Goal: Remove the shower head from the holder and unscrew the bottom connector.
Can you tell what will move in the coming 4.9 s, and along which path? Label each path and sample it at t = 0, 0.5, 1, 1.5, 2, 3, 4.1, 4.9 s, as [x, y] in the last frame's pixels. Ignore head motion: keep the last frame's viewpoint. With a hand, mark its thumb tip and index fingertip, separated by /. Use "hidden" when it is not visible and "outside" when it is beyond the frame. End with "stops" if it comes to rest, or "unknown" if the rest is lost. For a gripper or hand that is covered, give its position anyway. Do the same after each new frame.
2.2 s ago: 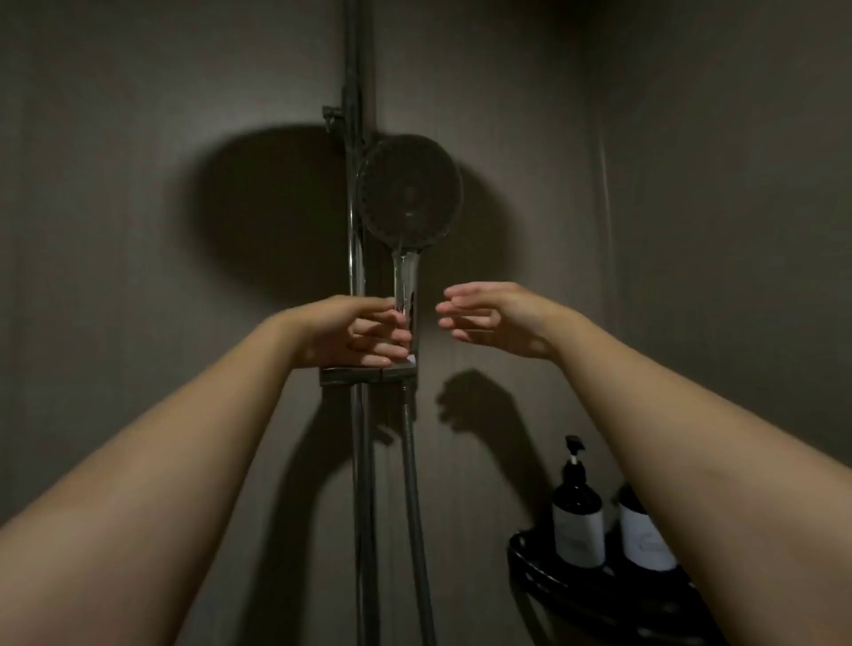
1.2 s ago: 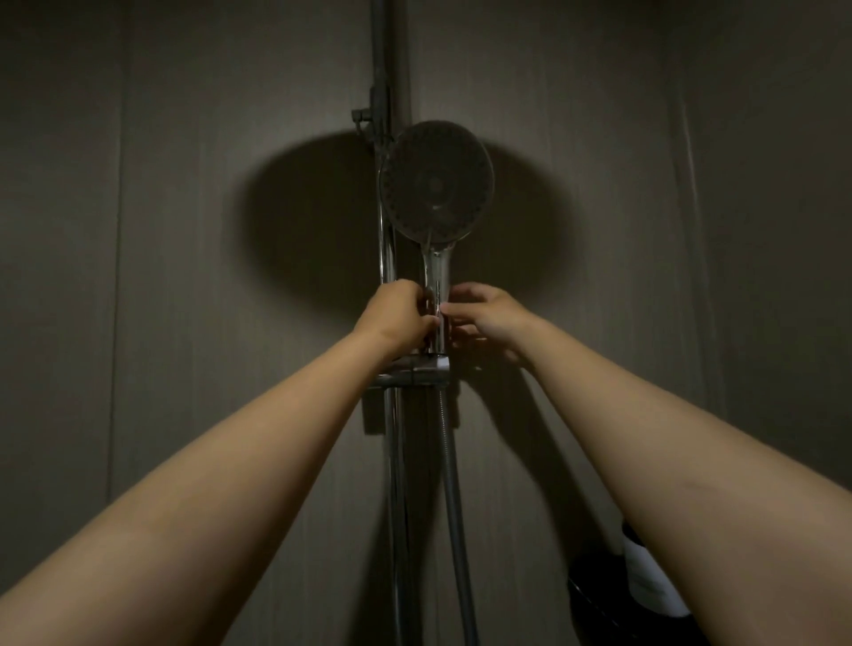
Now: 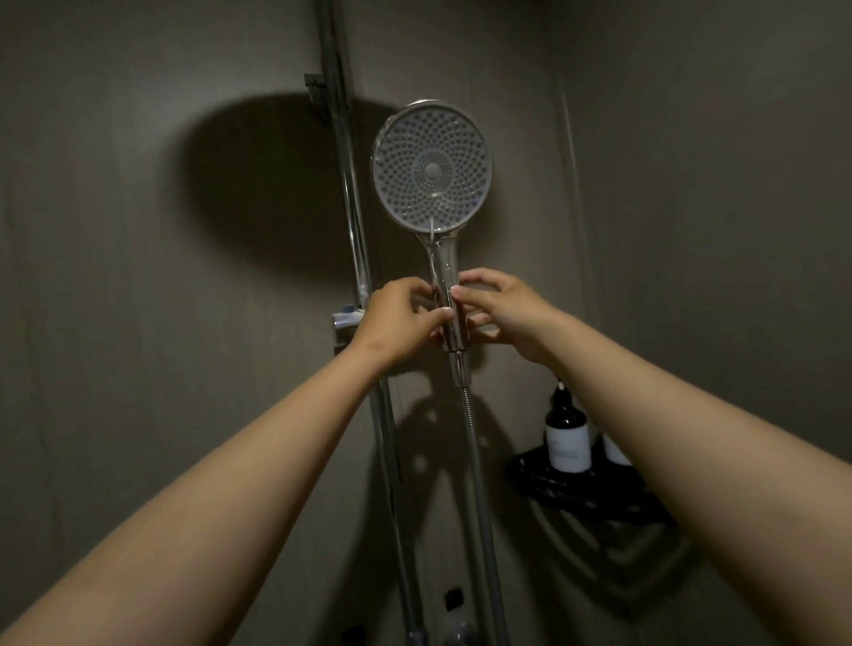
chrome handheld shower head: [435, 200] [492, 282] hidden hidden hidden hidden hidden hidden
metal shower hose with connector: [482, 503] outside hidden hidden hidden hidden hidden hidden
left hand: [451, 312]/[438, 297] [523, 454]/[527, 420] unknown
right hand: [449, 290]/[453, 283] [524, 421]/[525, 404] unknown

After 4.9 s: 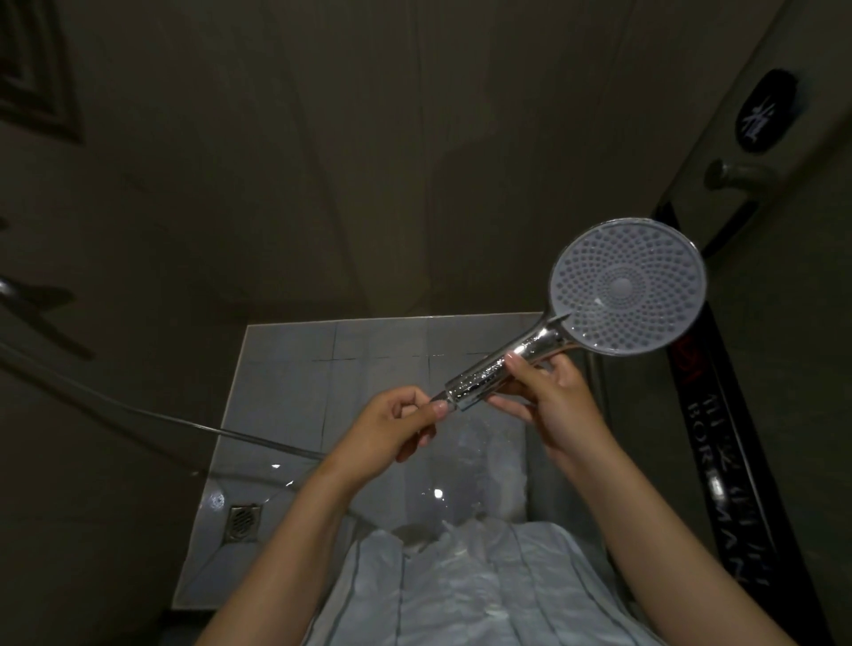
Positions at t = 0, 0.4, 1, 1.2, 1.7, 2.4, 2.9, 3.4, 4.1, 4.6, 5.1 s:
metal shower hose with connector: [253, 440] [247, 454] [245, 449] [245, 452] [245, 452] [246, 454] [246, 445] [244, 454] stops
left hand: [445, 403]/[437, 420] [434, 393]/[447, 427] [443, 432]/[430, 401] [442, 424]/[426, 409] [433, 408]/[432, 416] [434, 397]/[441, 404] [442, 419]/[444, 394] [430, 402]/[446, 415] [444, 430]/[418, 419] [433, 408]/[430, 432] [436, 413]/[430, 419]

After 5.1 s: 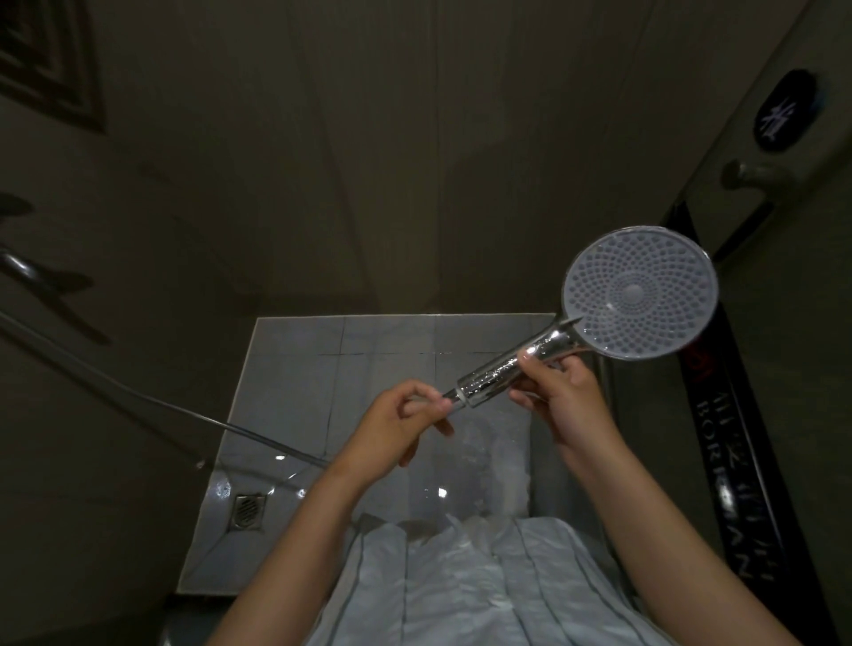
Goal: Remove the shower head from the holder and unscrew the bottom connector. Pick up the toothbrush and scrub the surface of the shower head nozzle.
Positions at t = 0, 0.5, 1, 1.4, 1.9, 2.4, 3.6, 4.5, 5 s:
chrome handheld shower head: [612, 308] [612, 310] [611, 307] [614, 309] [614, 308] [635, 296] [538, 207] [347, 160] [136, 37]
metal shower hose with connector: [253, 436] [253, 435] [250, 441] [253, 436] [249, 441] [243, 437] [207, 407] [97, 395] [23, 343]
left hand: [446, 402]/[440, 408] [446, 412]/[431, 413] [434, 390]/[444, 421] [450, 418]/[439, 407] [442, 401]/[443, 416] [398, 383]/[420, 413] [473, 349]/[451, 325] [370, 325]/[349, 296] [214, 226]/[198, 205]
right hand: [518, 352]/[526, 347] [518, 353]/[525, 345] [518, 351]/[525, 345] [517, 351]/[522, 345] [520, 350]/[525, 343] [528, 341]/[542, 337] [490, 313]/[499, 293] [330, 282]/[330, 259] [153, 181]/[153, 173]

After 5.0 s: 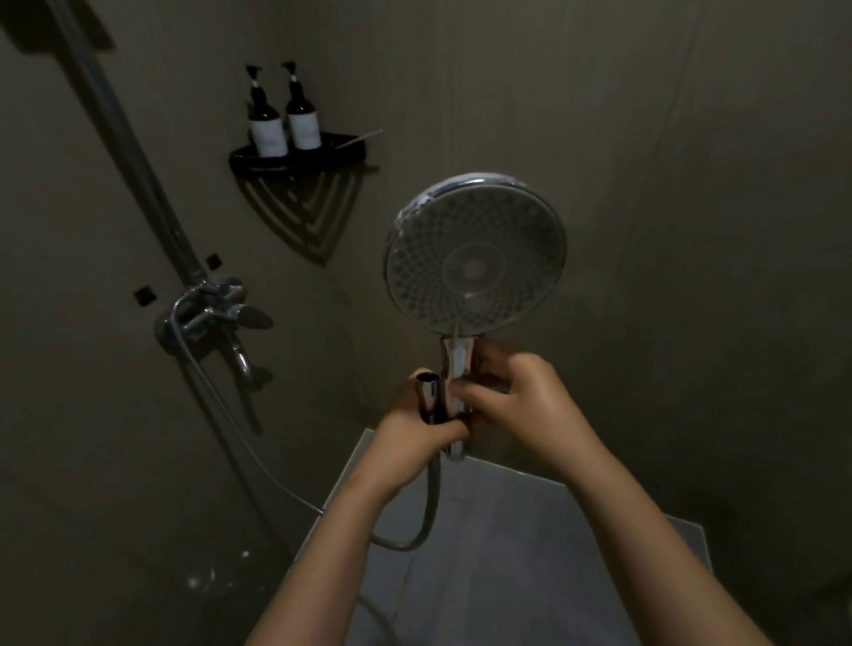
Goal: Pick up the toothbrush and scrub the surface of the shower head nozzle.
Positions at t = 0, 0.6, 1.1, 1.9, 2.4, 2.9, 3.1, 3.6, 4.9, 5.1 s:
chrome handheld shower head: [471, 280] [375, 172] [319, 110] [301, 96] [307, 94] [349, 131] [380, 170] [523, 264] [692, 428] [685, 434]
metal shower hose with connector: [296, 499] [385, 375] [389, 252] [357, 222] [371, 223] [394, 298] [408, 360] [483, 490] [471, 598] [463, 586]
white toothbrush: [358, 139] [358, 139] [358, 139] [361, 140] [386, 132] [430, 172] [459, 216] [619, 306] outside outside
left hand: [471, 425]/[456, 399] [404, 286]/[407, 266] [376, 185]/[374, 168] [348, 161]/[343, 154] [361, 163]/[356, 157] [400, 220]/[397, 210] [427, 269]/[425, 258] [556, 390]/[550, 376] [747, 598]/[732, 581] [742, 602]/[724, 589]
right hand: [449, 388]/[454, 385] [374, 254]/[381, 252] [354, 167]/[352, 158] [372, 134]/[370, 139] [405, 131]/[398, 129] [453, 173]/[446, 172] [484, 218]/[475, 217] [646, 315]/[635, 318] outside outside

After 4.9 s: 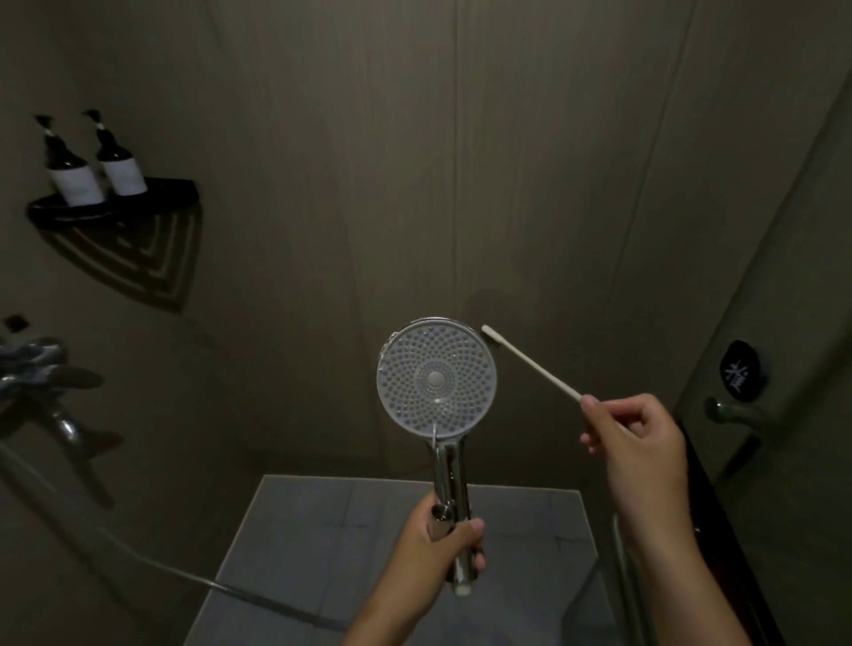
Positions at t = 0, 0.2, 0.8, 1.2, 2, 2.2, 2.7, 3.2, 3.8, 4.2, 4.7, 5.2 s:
chrome handheld shower head: [439, 401] [436, 406] [470, 426] [465, 430] [468, 417] [470, 418] [466, 421] [456, 413] [448, 412] [437, 411] [449, 412] [451, 419]
metal shower hose with connector: [240, 594] [235, 585] outside [193, 613] [180, 634] [192, 615] [194, 622] [189, 625] [190, 624] [184, 629] [194, 614] [188, 642]
white toothbrush: [554, 380] [539, 387] [523, 390] [575, 358] [533, 389] [539, 385] [576, 370] [528, 389] [569, 377] [515, 407] [543, 394] [551, 398]
left hand: [479, 526]/[469, 516] [477, 530]/[466, 524] [486, 564]/[478, 549] [481, 565]/[477, 543] [485, 554]/[474, 533] [481, 551]/[474, 533] [477, 554]/[470, 530] [482, 552]/[468, 539] [478, 542]/[462, 535] [466, 540]/[455, 534] [471, 544]/[460, 540] [471, 546]/[463, 544]
right hand: [586, 395]/[596, 409] [570, 406]/[571, 392] [565, 402]/[562, 391] [606, 385]/[599, 379] [569, 406]/[566, 406] [579, 404]/[577, 403] [607, 394]/[603, 403] [563, 408]/[564, 414] [597, 401]/[596, 410] [546, 422]/[550, 434] [578, 414]/[579, 424] [585, 418]/[587, 427]

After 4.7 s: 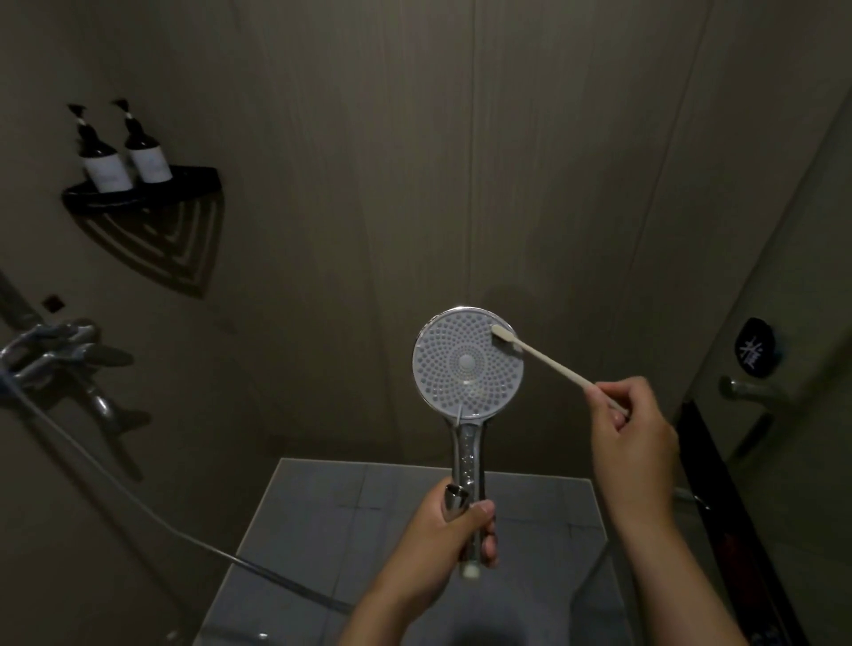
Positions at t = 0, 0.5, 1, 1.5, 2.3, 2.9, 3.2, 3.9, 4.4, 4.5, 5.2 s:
chrome handheld shower head: [467, 385] [469, 391] [451, 397] [456, 398] [439, 393] [435, 399] [452, 402] [451, 406] [445, 402] stops
metal shower hose with connector: [233, 559] [228, 584] [240, 576] [235, 584] [232, 579] [232, 576] [231, 581] [229, 581] stops
white toothbrush: [559, 368] [566, 372] [514, 413] [551, 401] [523, 412] [565, 408] [531, 415] [529, 409] [517, 444] [518, 449] [511, 436]
left hand: [488, 507]/[478, 504] [489, 510]/[480, 507] [477, 511]/[468, 505] [477, 514]/[470, 508] [466, 512]/[459, 505] [461, 518]/[453, 512] [465, 521]/[455, 519] [464, 521]/[455, 514] [458, 517]/[449, 515] [457, 516]/[447, 514] [461, 511]/[452, 509]
right hand: [593, 386]/[594, 396] [600, 390]/[602, 399] [543, 426]/[550, 440] [583, 417]/[589, 427] [550, 420]/[564, 444] [592, 415]/[606, 440] [552, 416]/[580, 442] [550, 410]/[576, 434] [534, 441]/[569, 461] [532, 444]/[567, 462] [525, 435]/[560, 455]

